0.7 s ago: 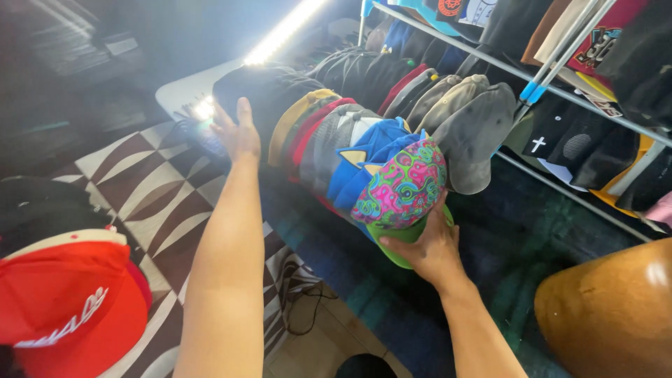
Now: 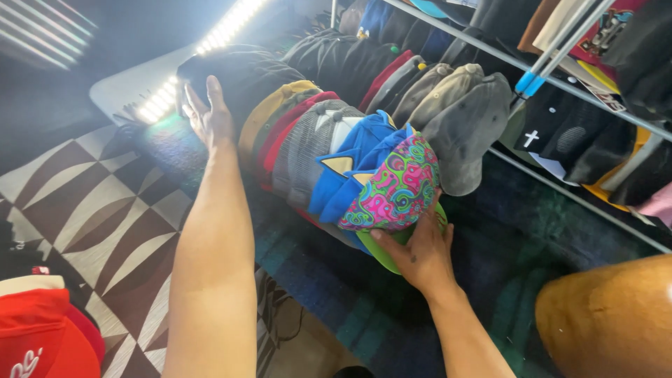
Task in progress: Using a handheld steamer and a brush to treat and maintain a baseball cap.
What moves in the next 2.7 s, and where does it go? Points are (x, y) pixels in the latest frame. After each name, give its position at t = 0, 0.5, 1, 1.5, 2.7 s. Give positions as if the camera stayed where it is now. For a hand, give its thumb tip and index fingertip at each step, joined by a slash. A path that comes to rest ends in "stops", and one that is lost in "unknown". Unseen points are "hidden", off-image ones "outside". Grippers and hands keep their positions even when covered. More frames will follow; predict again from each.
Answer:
stack of nested caps with pink-green patterned front cap: (315, 145) (322, 149) (325, 151) (324, 148) (411, 217)
left hand: (209, 76)/(185, 86) (297, 186)/(260, 182) (331, 178)/(287, 181) (306, 164)/(263, 163) (546, 358)/(531, 298)
right hand: (373, 235)/(430, 191) (376, 250)/(443, 198) (380, 259)/(424, 196) (376, 258)/(428, 197) outside

